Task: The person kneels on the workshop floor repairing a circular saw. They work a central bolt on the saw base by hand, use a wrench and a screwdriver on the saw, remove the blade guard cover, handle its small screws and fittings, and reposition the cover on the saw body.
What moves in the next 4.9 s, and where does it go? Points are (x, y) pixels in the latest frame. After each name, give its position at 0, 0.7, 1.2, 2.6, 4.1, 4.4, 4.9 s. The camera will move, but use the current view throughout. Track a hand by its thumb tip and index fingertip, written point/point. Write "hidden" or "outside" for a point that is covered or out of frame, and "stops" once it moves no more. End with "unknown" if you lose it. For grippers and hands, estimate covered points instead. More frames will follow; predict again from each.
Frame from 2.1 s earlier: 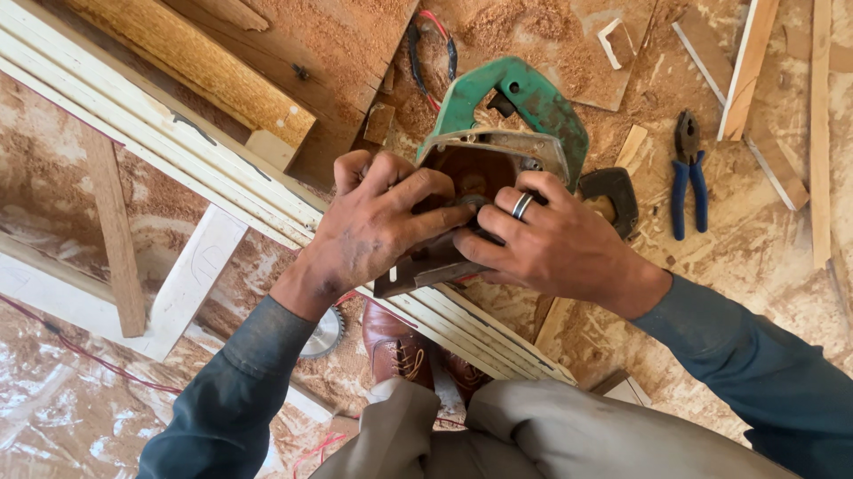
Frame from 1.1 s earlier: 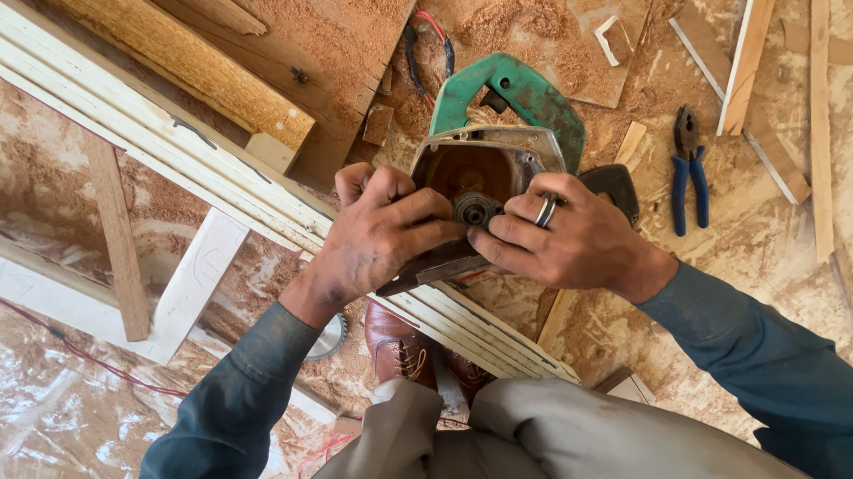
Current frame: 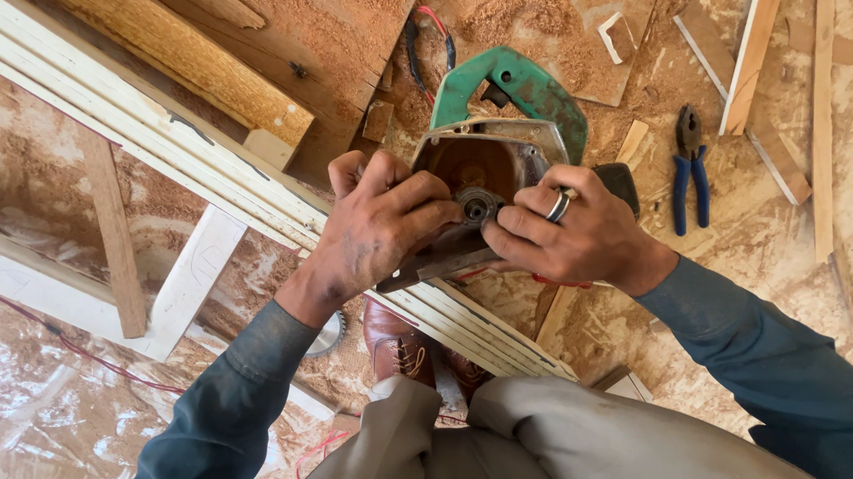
left hand: (437, 235)/(457, 214) (453, 235)/(467, 207) (441, 232)/(457, 211) (436, 234)/(468, 205) (450, 233)/(467, 197) (441, 235)/(474, 195) (438, 243)/(459, 222)
right hand: (489, 263)/(489, 229) (487, 264)/(486, 237) (487, 265)/(492, 229) (490, 268)/(492, 236) (491, 266)/(474, 232) (487, 256)/(489, 231) (497, 239)/(487, 233)

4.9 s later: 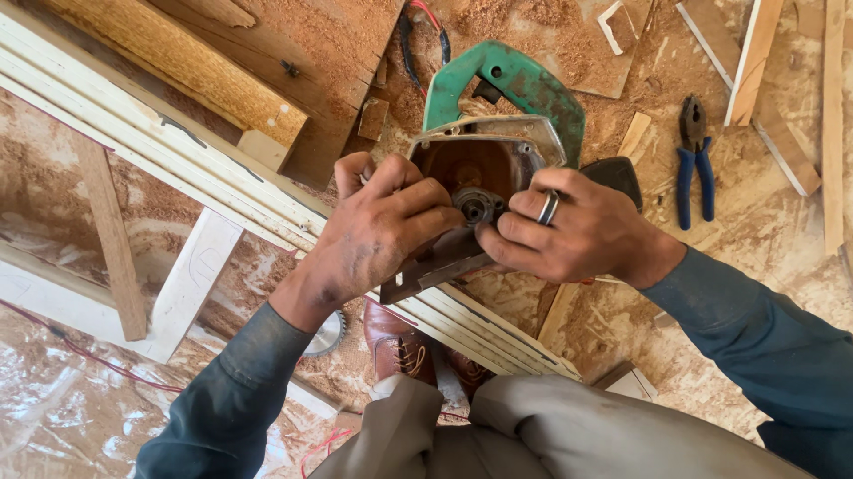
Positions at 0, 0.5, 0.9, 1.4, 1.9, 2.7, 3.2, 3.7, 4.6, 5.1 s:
left hand: (436, 243)/(457, 221) (451, 235)/(468, 206) (443, 232)/(480, 194) (441, 232)/(468, 195) (438, 228)/(455, 210) (440, 216)/(464, 193) (444, 233)/(461, 217) (433, 227)/(453, 211) (447, 242)/(453, 211) (449, 242)/(460, 188)
right hand: (496, 238)/(485, 232) (490, 259)/(474, 233) (493, 267)/(473, 231) (491, 263)/(501, 229) (505, 235)/(492, 231) (503, 242)/(491, 233) (502, 245)/(490, 232) (500, 242)/(490, 234) (501, 238)/(486, 229) (594, 258)/(605, 242)

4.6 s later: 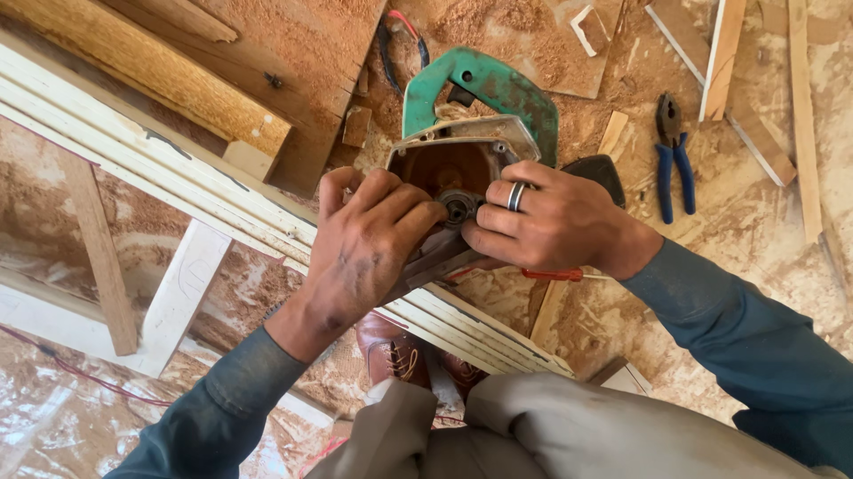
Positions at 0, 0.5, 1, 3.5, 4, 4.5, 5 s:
red-handled screwdriver: (573, 275) (573, 275) (614, 255) hidden hidden (713, 115) (660, 291)
left hand: (435, 241)/(439, 210) (436, 241)/(445, 187) (414, 262)/(393, 198) (480, 197)/(472, 181) (478, 194)/(466, 179) (437, 229)/(452, 186) (436, 240)/(450, 195)
right hand: (487, 236)/(472, 228) (583, 253)/(593, 237) (611, 267)/(607, 249) unknown

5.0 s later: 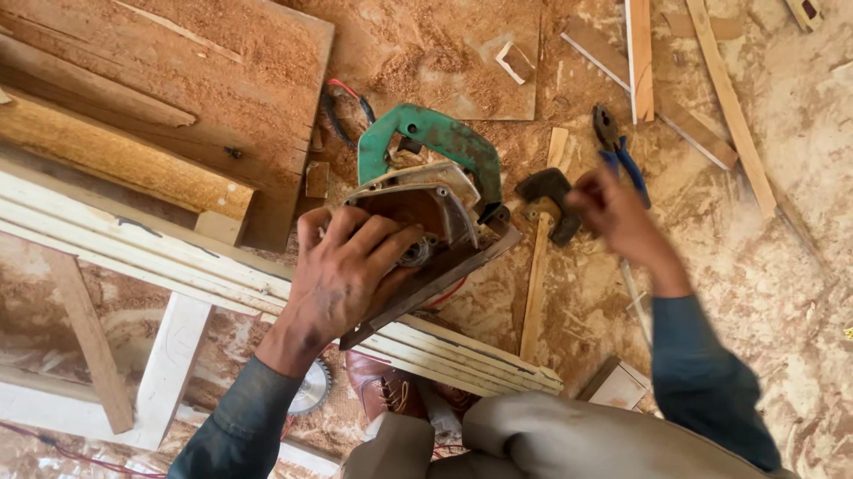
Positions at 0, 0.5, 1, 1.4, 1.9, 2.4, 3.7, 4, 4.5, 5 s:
red-handled screwdriver: (630, 286) (548, 280) (549, 295) stops
black U-shaped guard cover: (554, 190) (554, 190) (550, 185) (553, 190) (553, 192) (553, 188) (561, 141) stops
left hand: (410, 273)/(414, 229) (353, 307)/(332, 292) (243, 331)/(221, 323) (262, 325)/(237, 306) (272, 313)/(245, 300) (275, 314)/(247, 297) (264, 314)/(240, 306) (272, 309)/(249, 301) (276, 309)/(254, 302) (279, 307)/(257, 299)
right hand: (567, 198)/(571, 191) (516, 268)/(524, 247) (547, 219)/(565, 201) (537, 242)/(577, 183) (541, 240)/(578, 181) (546, 238)/(577, 183) (549, 235)/(573, 165) (537, 245)/(561, 179) (541, 244)/(555, 179) (556, 230)/(567, 215)

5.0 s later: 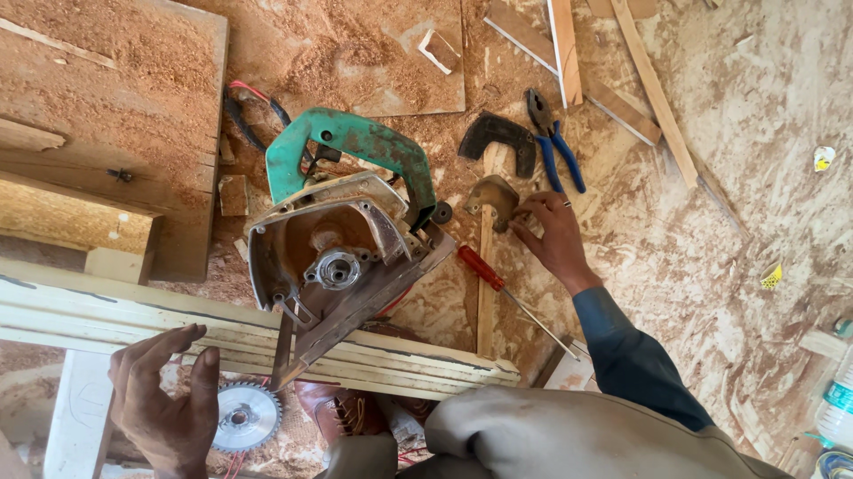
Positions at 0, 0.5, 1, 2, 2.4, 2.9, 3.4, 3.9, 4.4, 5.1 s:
left hand: (213, 343)/(185, 339) (216, 340)/(188, 336) (215, 339)/(187, 336) (213, 341)/(188, 335) (211, 341)/(188, 339) (214, 341)/(189, 335) (215, 337)/(187, 333) (217, 338)/(191, 332) (230, 339)/(207, 327) (327, 409)/(300, 401)
right hand: (503, 220)/(512, 204) (502, 219)/(507, 210) (504, 220)/(508, 209) (514, 208)/(514, 198) (511, 203)/(510, 196) (506, 208)/(506, 200) (490, 220)/(493, 209) (490, 215)/(492, 206) (502, 215)/(505, 205) (551, 314)/(566, 327)

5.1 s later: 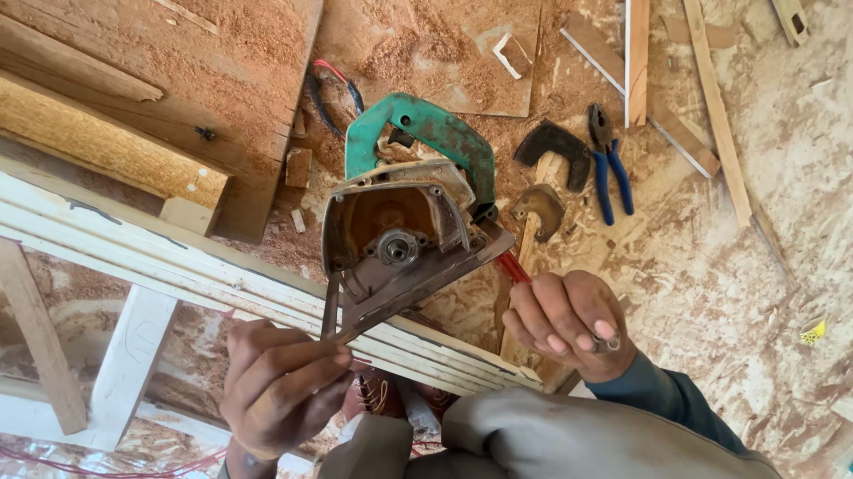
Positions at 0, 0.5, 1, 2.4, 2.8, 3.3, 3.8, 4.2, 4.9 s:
curved metal guard plate: (542, 206) (542, 206) (542, 206) (538, 203) (537, 206) (542, 204) (557, 208) (579, 211) (401, 261)
small screws and fittings: (606, 343) (456, 374) hidden (371, 392) (371, 392) (373, 391) (374, 396) (375, 401) (331, 321)
left hand: (357, 378)/(335, 365) (457, 406)/(447, 368) (431, 404)/(422, 386) (412, 391)/(410, 375) (416, 389)/(414, 373) (417, 390)/(414, 376) (417, 399)/(415, 381) (420, 407)/(417, 386) (361, 331)/(360, 329)
right hand: (592, 320)/(605, 336) (468, 387)/(470, 372) (531, 296)/(531, 299) (530, 220)/(552, 183) (528, 220)/(549, 186) (540, 221)/(560, 184) (556, 238)/(574, 184) (582, 248)/(600, 170) (412, 194)/(414, 169)

